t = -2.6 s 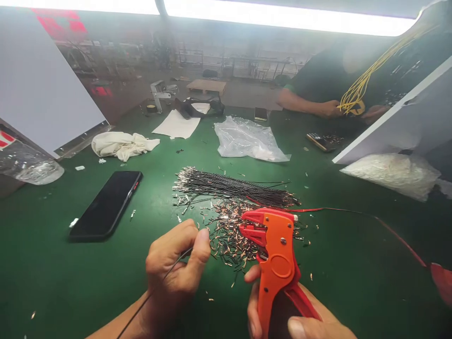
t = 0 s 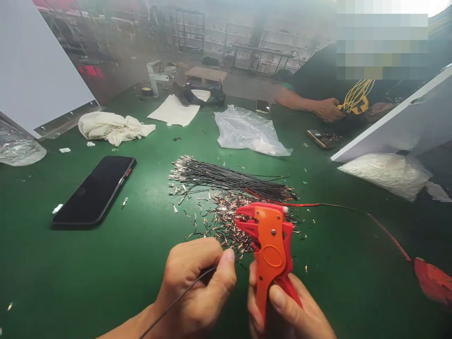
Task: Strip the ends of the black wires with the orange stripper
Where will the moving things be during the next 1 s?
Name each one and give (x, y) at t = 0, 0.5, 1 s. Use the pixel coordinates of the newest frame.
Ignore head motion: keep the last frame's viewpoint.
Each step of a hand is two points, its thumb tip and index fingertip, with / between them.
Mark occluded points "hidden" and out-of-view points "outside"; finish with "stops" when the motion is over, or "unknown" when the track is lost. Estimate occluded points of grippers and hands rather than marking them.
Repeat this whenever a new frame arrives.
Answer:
thin black wire: (173, 305) (140, 229) (153, 227)
left hand: (223, 250)/(209, 289) (206, 210)/(190, 250) (213, 215)/(192, 252)

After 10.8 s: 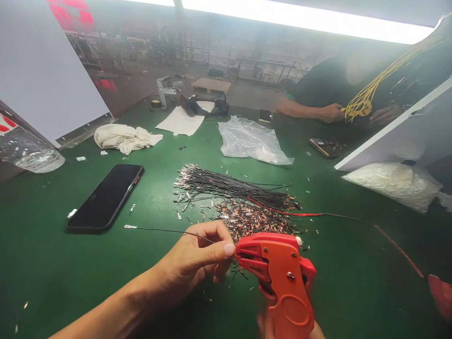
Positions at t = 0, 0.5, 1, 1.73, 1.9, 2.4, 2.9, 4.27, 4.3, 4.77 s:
orange and red wire stripper: hidden (284, 293) (288, 296) (288, 296) (285, 294) (285, 295) (291, 300) (285, 294) (285, 294) (285, 303)
thin black wire: (182, 232) (185, 232) (186, 233) (185, 231) (181, 231) (181, 236) (188, 233) (186, 228) (186, 228) (193, 228)
left hand: (237, 245)/(224, 256) (236, 247)/(222, 254) (237, 247)/(223, 255) (235, 246)/(220, 253) (234, 245)/(219, 251) (237, 251)/(220, 258) (234, 247)/(220, 257) (235, 238)/(214, 252) (235, 237)/(214, 252) (232, 234)/(214, 249)

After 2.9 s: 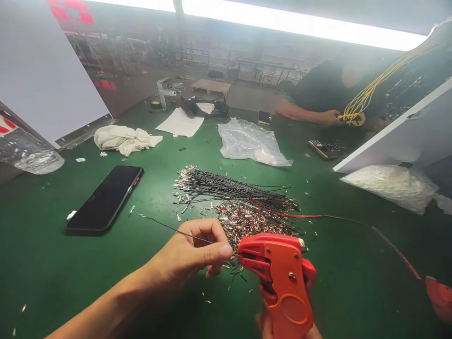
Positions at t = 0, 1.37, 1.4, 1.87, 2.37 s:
orange and red wire stripper: (290, 301) (284, 296) (284, 296) (284, 305) (288, 283)
thin black wire: (188, 235) (186, 230) (186, 230) (193, 230) (174, 219)
left hand: (234, 249)/(220, 258) (234, 240)/(213, 254) (234, 239)/(213, 254) (232, 236)/(213, 251) (224, 220)/(213, 233)
right hand: (258, 292)/(245, 304) (235, 258)/(226, 253) (236, 257)/(227, 254) (260, 260)/(237, 264) (268, 297)/(250, 333)

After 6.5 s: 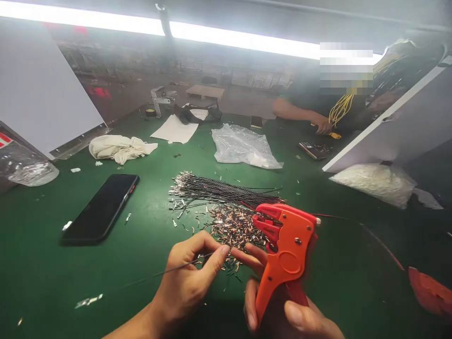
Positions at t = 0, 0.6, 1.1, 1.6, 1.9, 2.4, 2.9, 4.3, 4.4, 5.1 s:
orange and red wire stripper: (290, 260) (285, 243) (236, 296) stops
thin black wire: (161, 273) (147, 273) (143, 300) (182, 303) (186, 298) (177, 293) (168, 287) (165, 283) stops
left hand: (224, 247)/(218, 266) (208, 231)/(204, 252) (212, 243)/(212, 261) (235, 276)/(232, 294) (235, 269)/(232, 286) (228, 262)/(230, 281) (215, 240)/(216, 254) (213, 239)/(212, 255) stops
right hand: (292, 310)/(252, 249) (278, 263)/(276, 240) (243, 315)/(242, 273) (257, 278)/(245, 275) (258, 274)/(247, 276) (259, 259)/(251, 259) (263, 255)/(261, 262) (268, 249)/(269, 260) (267, 249)/(268, 262) (267, 252)/(268, 268)

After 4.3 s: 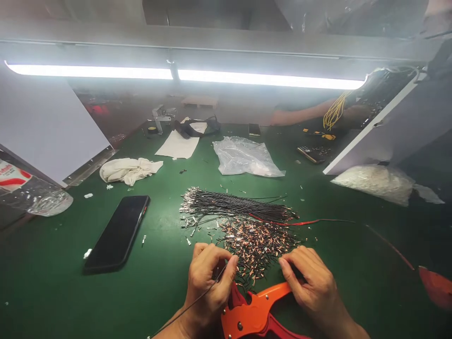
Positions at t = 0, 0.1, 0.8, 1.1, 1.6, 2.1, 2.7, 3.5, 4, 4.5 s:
orange and red wire stripper: (256, 315) (256, 315) (256, 315) (256, 315) (256, 315) (255, 314) (258, 307) (283, 246) (277, 244) (275, 249)
thin black wire: (191, 305) (193, 304) (191, 303) (192, 309) (194, 300) (192, 307) (193, 301) (218, 300) (218, 300) (217, 315)
left hand: (230, 256)/(231, 272) (230, 255)/(231, 271) (230, 253)/(231, 270) (228, 251)/(225, 276) (223, 249)/(221, 274) (226, 251)/(229, 272) (211, 251)/(218, 275) (233, 267)/(230, 294) (232, 268)/(237, 289) (226, 273)/(225, 304)
right hand: (283, 261)/(285, 272) (282, 261)/(284, 274) (282, 264)/(285, 280) (281, 266)/(285, 283) (278, 265)/(280, 283) (267, 301)/(266, 289) (267, 319)/(274, 311) (298, 293)/(267, 259) (288, 286)/(257, 253) (282, 282)/(257, 258)

